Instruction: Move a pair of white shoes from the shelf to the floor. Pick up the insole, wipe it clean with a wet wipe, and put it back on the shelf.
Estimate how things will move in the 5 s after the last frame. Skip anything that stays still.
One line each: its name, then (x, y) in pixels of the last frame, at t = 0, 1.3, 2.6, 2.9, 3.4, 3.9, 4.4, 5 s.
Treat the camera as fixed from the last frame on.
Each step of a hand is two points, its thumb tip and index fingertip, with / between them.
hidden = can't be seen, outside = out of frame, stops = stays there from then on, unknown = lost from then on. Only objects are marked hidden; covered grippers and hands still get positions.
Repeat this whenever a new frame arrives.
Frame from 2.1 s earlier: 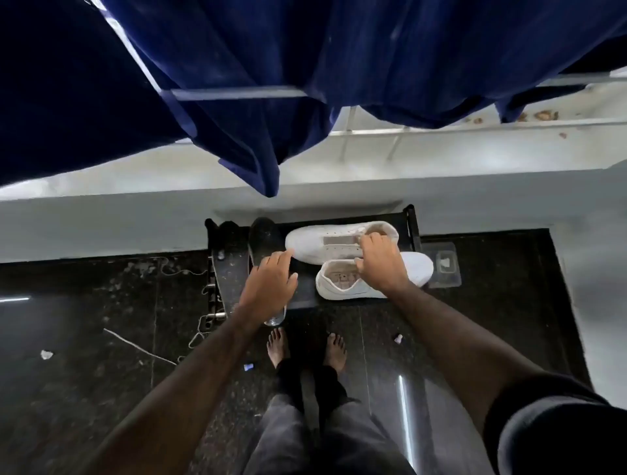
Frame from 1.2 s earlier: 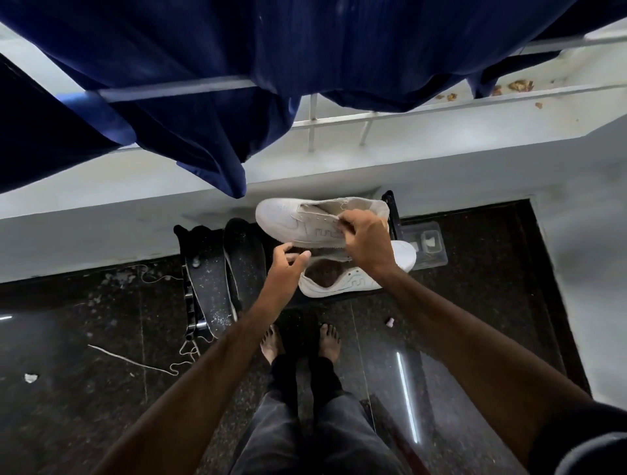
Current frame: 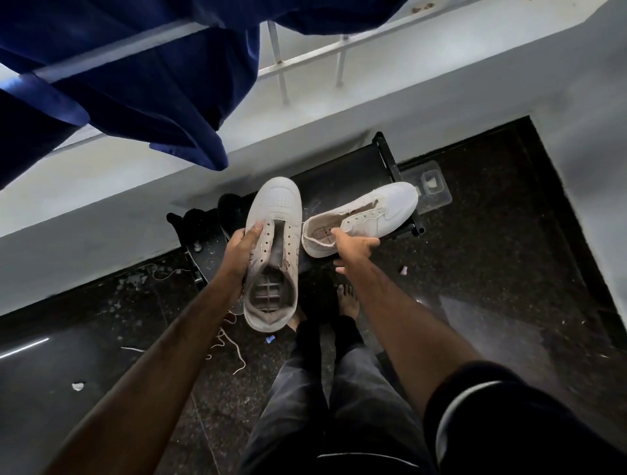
white laceless sneaker: (273, 253) (405, 328) (356, 286) (362, 286) stops
white laceless sneaker: (361, 219) (451, 307) (384, 275) (382, 276) (382, 275) (387, 287) stops
left hand: (262, 224)/(263, 235) (400, 311)/(391, 315) (356, 280)/(344, 279) (367, 285)/(354, 279) (371, 291)/(361, 282) (392, 300)/(386, 277) (385, 338)/(368, 305) (224, 316)/(212, 303)
right hand: (330, 229)/(359, 240) (481, 319)/(465, 307) (399, 287)/(398, 276) (398, 291)/(395, 277) (394, 289)/(394, 278) (410, 289)/(415, 263) (425, 313)/(422, 270) (275, 304)/(266, 279)

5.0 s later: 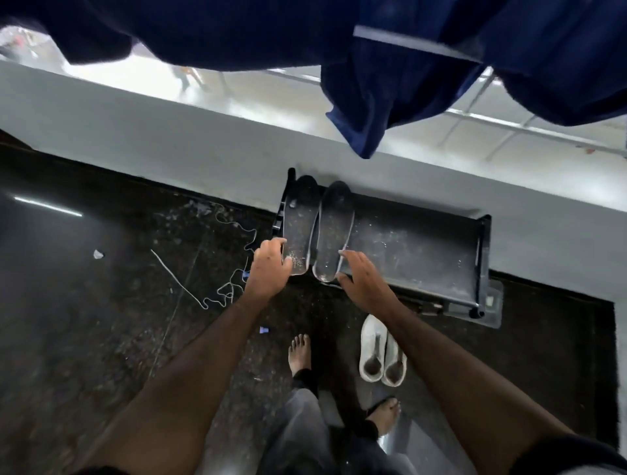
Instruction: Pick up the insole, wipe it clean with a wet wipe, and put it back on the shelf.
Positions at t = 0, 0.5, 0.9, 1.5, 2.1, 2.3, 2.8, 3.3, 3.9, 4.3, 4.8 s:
black insole with a gray spot: (300, 224) (300, 224) (293, 231) (364, 283) outside outside (579, 350) (495, 335) (496, 338) (535, 355) outside
white wet wipe: (488, 300) (488, 300) (488, 300) (488, 300) (488, 300) (488, 300) (488, 300) (488, 300) (491, 298) (543, 329) outside
left hand: (287, 261)/(283, 246) (289, 231)/(280, 221) (280, 240)/(279, 231) (332, 272)/(352, 282) outside outside (561, 329)/(589, 339) (487, 327)/(497, 328) (487, 328)/(498, 329) (520, 341)/(538, 344) outside
right hand: (338, 276)/(342, 254) (322, 249)/(323, 236) (313, 246)/(317, 240) (382, 307)/(379, 300) outside outside (608, 346)/(603, 349) (504, 314)/(497, 305) (498, 310)/(494, 302) (550, 332)/(554, 331) outside

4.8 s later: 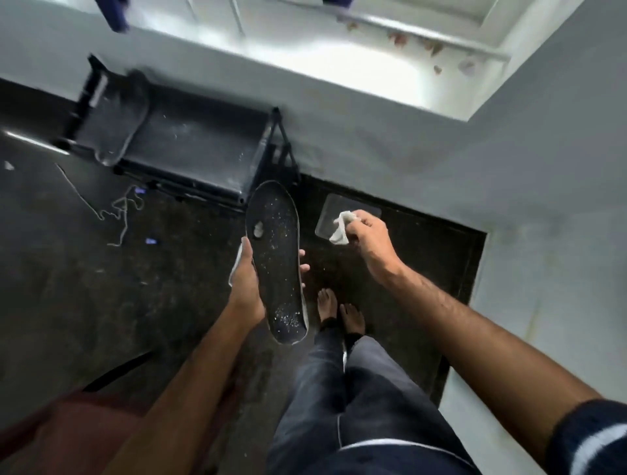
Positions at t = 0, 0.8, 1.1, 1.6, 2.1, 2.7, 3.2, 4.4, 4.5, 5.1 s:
black insole with a gray spot: (277, 261) (228, 227) (155, 204) (156, 247) (172, 265) (141, 271) (89, 308) (54, 276) (55, 275) (72, 279)
white wet wipe: (342, 227) (315, 195) (232, 182) (194, 203) (210, 234) (147, 248) (101, 262) (60, 209) (51, 215) (83, 236)
left hand: (249, 238)/(297, 248) (183, 186)/(256, 203) (128, 165)/(186, 194) (143, 212)/(183, 236) (171, 241)/(192, 266) (129, 248)/(161, 262) (67, 285)/(103, 296) (24, 260)/(64, 263) (26, 259)/(65, 263) (46, 261)/(85, 270)
right hand: (344, 233)/(336, 231) (308, 204)/(306, 198) (226, 189)/(224, 179) (194, 207)/(196, 198) (209, 235)/(211, 233) (144, 247)/(143, 243) (98, 266)/(96, 265) (50, 212)/(51, 208) (47, 219)/(43, 214) (75, 239)/(78, 238)

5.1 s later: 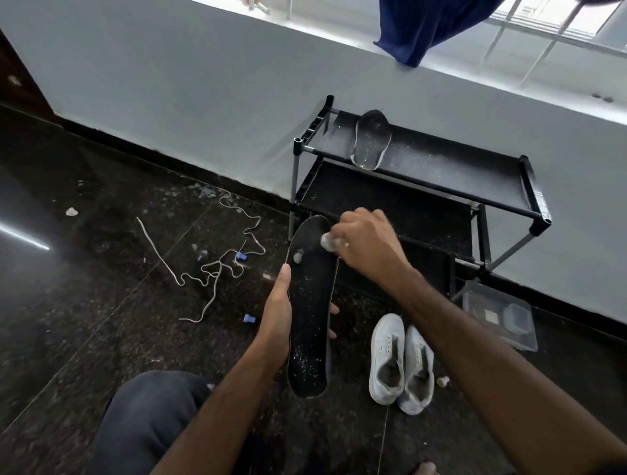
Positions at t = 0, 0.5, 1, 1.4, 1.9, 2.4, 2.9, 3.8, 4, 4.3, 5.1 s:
black insole with a gray spot: (311, 306) (313, 302) (310, 299) (311, 300) (317, 303) (318, 301) (321, 302) (321, 301) (321, 301) (321, 299) (320, 294)
white wet wipe: (330, 242) (353, 247) (345, 241) (320, 262) (318, 254) (318, 246) (307, 250) (339, 273) (320, 262) (336, 247) (353, 259)
left hand: (289, 264)/(334, 292) (291, 266)/(334, 293) (288, 265)/(333, 288) (288, 267)/(332, 288) (295, 268)/(337, 288) (297, 265)/(339, 286) (299, 265)/(342, 283) (298, 268)/(340, 284) (299, 268)/(339, 282) stops
right hand: (331, 239)/(329, 241) (360, 240)/(354, 236) (352, 242)/(347, 239) (326, 268)/(315, 267) (324, 255)/(317, 251) (321, 242)/(317, 241) (312, 243)/(306, 239) (345, 260)/(332, 267) (328, 260)/(317, 261) (345, 241)/(331, 240) (359, 247)/(347, 249)

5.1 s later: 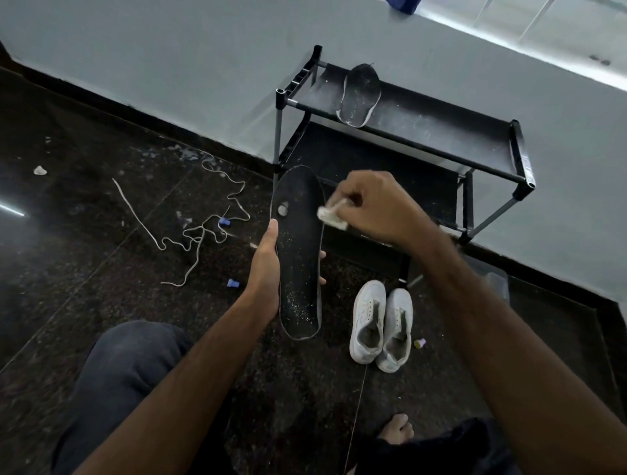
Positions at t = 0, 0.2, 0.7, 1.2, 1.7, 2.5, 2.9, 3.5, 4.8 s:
black insole with a gray spot: (299, 252) (299, 254) (304, 251) (308, 256) (305, 258) (311, 261) (301, 258) (299, 254) (308, 243)
white wet wipe: (332, 215) (308, 237) (299, 223) (305, 226) (300, 245) (320, 240) (302, 233) (337, 313) (313, 234)
left hand: (276, 221)/(316, 238) (280, 222)/(318, 239) (278, 226)/(309, 221) (272, 219)/(309, 223) (274, 220)/(310, 226) (283, 222)/(315, 230) (287, 217)/(320, 229) (275, 217)/(320, 232) (298, 220)/(328, 232)
right hand: (339, 203)/(327, 205) (313, 236)/(305, 236) (308, 223)/(298, 211) (316, 222)/(305, 212) (309, 252)/(297, 248) (330, 235)/(318, 224) (312, 235)/(300, 224) (328, 292)/(342, 298) (320, 238)/(314, 223)

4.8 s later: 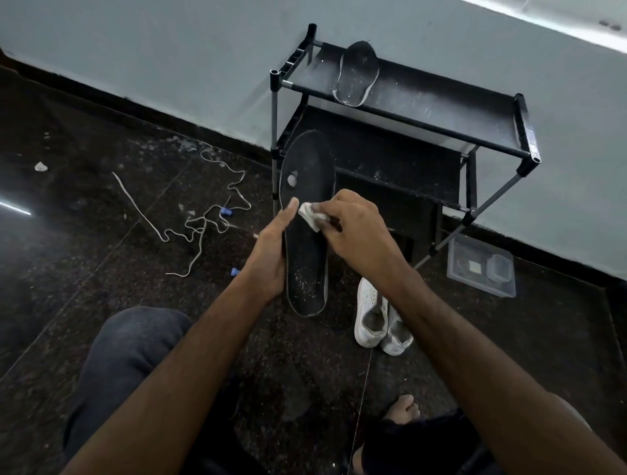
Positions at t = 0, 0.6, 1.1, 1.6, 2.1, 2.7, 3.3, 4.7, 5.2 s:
black insole with a gray spot: (307, 225) (301, 218) (300, 216) (300, 215) (299, 212) (300, 210) (296, 215) (300, 211) (300, 217)
white wet wipe: (312, 215) (301, 229) (300, 242) (294, 273) (313, 328) (315, 231) (294, 313) (323, 332) (347, 320)
left hand: (296, 201)/(327, 213) (274, 197)/(321, 213) (272, 197)/(322, 216) (269, 198)/(322, 217) (264, 199)/(318, 209) (270, 197)/(328, 211) (266, 203)/(322, 209) (270, 200)/(323, 208) (280, 202)/(320, 210)
right hand: (319, 219)/(312, 205) (310, 227)/(302, 217) (305, 250)/(300, 246) (298, 267)/(295, 274) (319, 312)/(310, 316) (328, 228)/(317, 217) (298, 294)/(291, 296) (325, 317)/(320, 324) (349, 298)/(342, 308)

